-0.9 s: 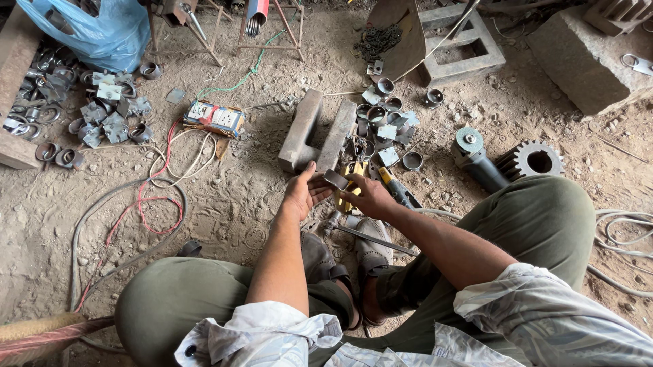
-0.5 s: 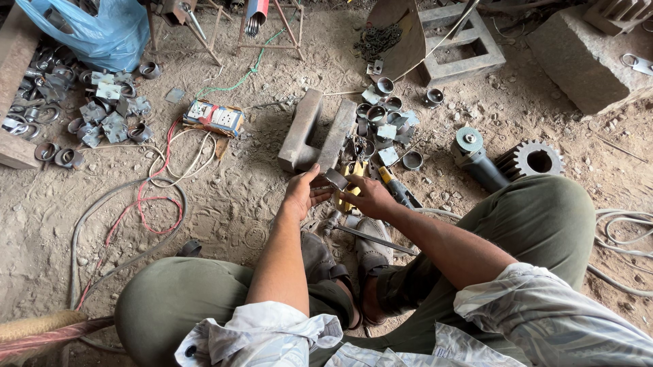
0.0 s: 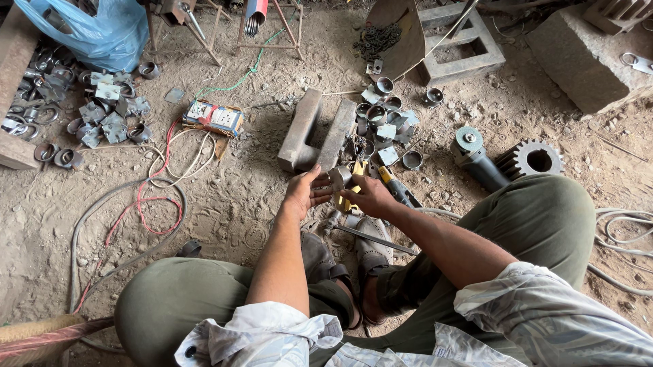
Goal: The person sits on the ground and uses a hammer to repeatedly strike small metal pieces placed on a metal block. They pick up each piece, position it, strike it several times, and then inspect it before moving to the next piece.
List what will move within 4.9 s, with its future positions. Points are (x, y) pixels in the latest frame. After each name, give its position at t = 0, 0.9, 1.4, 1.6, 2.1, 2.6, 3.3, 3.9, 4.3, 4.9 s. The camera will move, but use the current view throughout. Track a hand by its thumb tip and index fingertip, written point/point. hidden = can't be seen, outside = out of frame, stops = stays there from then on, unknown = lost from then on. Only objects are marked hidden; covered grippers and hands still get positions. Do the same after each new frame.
left hand: (318, 166)/(327, 175) (331, 175)/(332, 178) (334, 180)/(331, 174) (334, 179)/(331, 175) (331, 176)/(331, 174) (330, 174)/(329, 172) (327, 173)/(328, 175) (329, 172)/(332, 181) (326, 170)/(330, 177) (322, 168)/(327, 176)
right hand: (340, 193)/(352, 190) (339, 192)/(349, 186) (333, 205)/(345, 180) (333, 207)/(344, 178) (333, 210)/(342, 183) (333, 211)/(339, 188) (334, 207)/(343, 167) (337, 202)/(339, 165) (337, 201)/(343, 165) (337, 201)/(349, 168)

